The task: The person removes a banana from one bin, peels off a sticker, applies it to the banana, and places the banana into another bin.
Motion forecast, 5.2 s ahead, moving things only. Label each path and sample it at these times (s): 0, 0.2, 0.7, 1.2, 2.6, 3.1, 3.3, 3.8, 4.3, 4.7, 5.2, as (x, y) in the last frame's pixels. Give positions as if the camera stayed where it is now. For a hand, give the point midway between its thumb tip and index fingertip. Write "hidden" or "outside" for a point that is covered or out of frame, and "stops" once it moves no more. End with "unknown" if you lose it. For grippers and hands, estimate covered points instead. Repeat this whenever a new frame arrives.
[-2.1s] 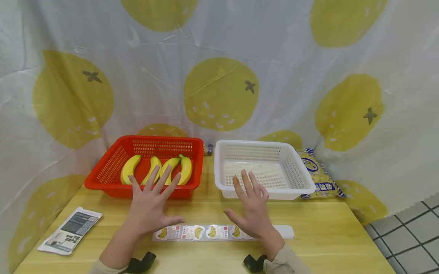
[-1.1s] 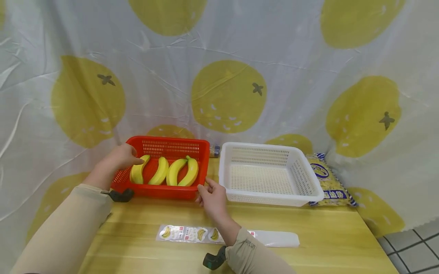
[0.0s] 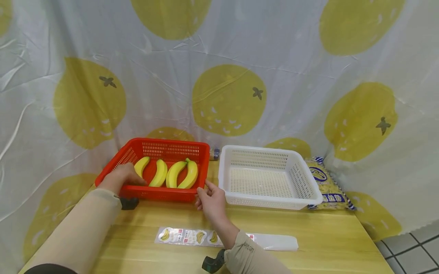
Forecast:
yellow banana: (139, 169) (138, 168) (136, 166) (136, 164) (153, 191) (178, 210) (190, 211) (202, 216) (202, 217) stops
long sticker backing strip: (225, 239) (225, 239) (225, 239) (225, 239) (225, 239) (241, 243) (241, 243) (241, 243) (242, 242) (247, 246) (251, 250)
banana picture sticker: (169, 235) (169, 235) (169, 235) (169, 235) (169, 235) (185, 245) (185, 246) (186, 245) (188, 245) (190, 244) (195, 244)
left hand: (134, 181) (135, 183) (128, 177) (126, 174) (130, 202) (161, 215) (173, 214) (183, 220) (184, 221) (189, 227) (192, 246)
right hand: (196, 184) (196, 184) (196, 184) (196, 184) (198, 204) (219, 226) (221, 225) (200, 241) stops

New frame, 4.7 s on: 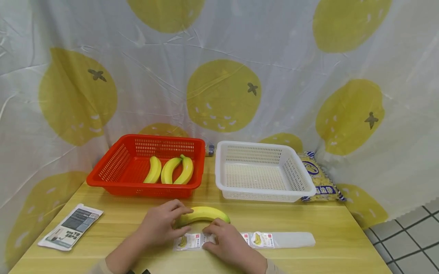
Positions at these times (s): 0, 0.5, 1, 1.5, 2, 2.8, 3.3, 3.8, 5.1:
long sticker backing strip: (245, 240) (249, 243) (250, 247) (249, 246) (253, 249) (245, 239) stops
banana picture sticker: (188, 241) (193, 240) (194, 244) (192, 248) (195, 246) (201, 242) (202, 245) stops
left hand: (187, 223) (191, 242) (190, 243) (189, 242) (192, 239) (194, 239) stops

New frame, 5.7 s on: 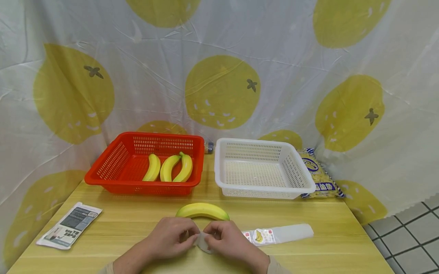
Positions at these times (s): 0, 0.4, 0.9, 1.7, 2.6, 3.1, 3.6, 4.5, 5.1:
banana picture sticker: (202, 241) (202, 240) (200, 238) (201, 225) (201, 213) (199, 211) stops
left hand: (193, 239) (192, 238) (190, 235) (186, 225) (187, 209) (186, 212) (187, 212) (186, 213) (192, 214)
right hand: (199, 241) (198, 239) (198, 238) (201, 240) (205, 213) (202, 210) (202, 211) (200, 212) (199, 214)

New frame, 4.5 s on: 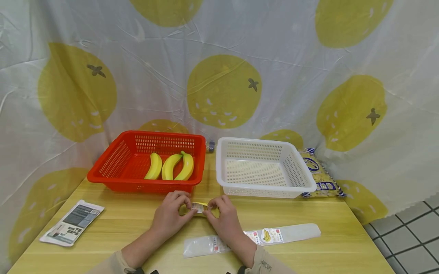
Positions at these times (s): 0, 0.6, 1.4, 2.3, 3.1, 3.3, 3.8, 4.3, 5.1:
yellow banana: (200, 208) (199, 209) (199, 210) (198, 209) (215, 211) (225, 211) (238, 212) (244, 206) (249, 151)
banana picture sticker: (199, 208) (200, 208) (200, 210) (199, 209) (218, 209) (228, 210) (241, 210) (247, 205) (251, 149)
left hand: (188, 211) (193, 212) (193, 211) (191, 212) (199, 200) (214, 192) (218, 183) stops
right hand: (201, 211) (200, 213) (198, 211) (200, 211) (223, 212) (231, 211) (245, 214) (250, 210) (255, 152)

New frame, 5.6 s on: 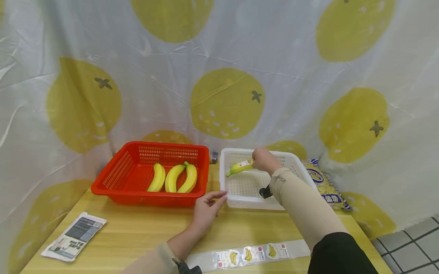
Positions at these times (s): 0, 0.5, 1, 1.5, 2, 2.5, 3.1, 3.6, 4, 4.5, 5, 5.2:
yellow banana: (244, 165) (246, 173) (246, 171) (247, 171) (250, 173) stops
banana picture sticker: (246, 163) (248, 170) stops
left hand: (223, 196) (223, 196) (223, 197) (223, 197) (224, 199) (157, 164) (150, 188) (147, 193) (147, 193) (147, 191) (148, 189) (147, 187)
right hand: (253, 165) (254, 176) (250, 174) (249, 171) (227, 176) (193, 196) stops

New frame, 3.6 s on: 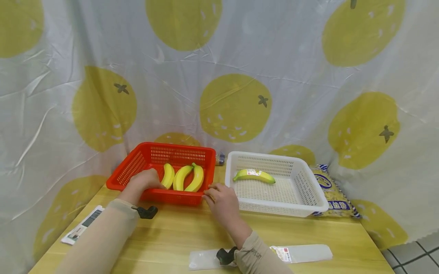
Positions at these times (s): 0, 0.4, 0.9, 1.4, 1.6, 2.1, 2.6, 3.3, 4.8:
yellow banana: (168, 177) (168, 177) (168, 177) (167, 176) (166, 176) (160, 173) (160, 168) (199, 205) (209, 234)
left hand: (155, 191) (156, 191) (155, 189) (157, 186) (156, 185) (151, 179) (150, 172) (172, 210) (187, 226)
right hand: (198, 195) (198, 196) (198, 196) (198, 196) (198, 195) (198, 195) (198, 195) (243, 214) (237, 257)

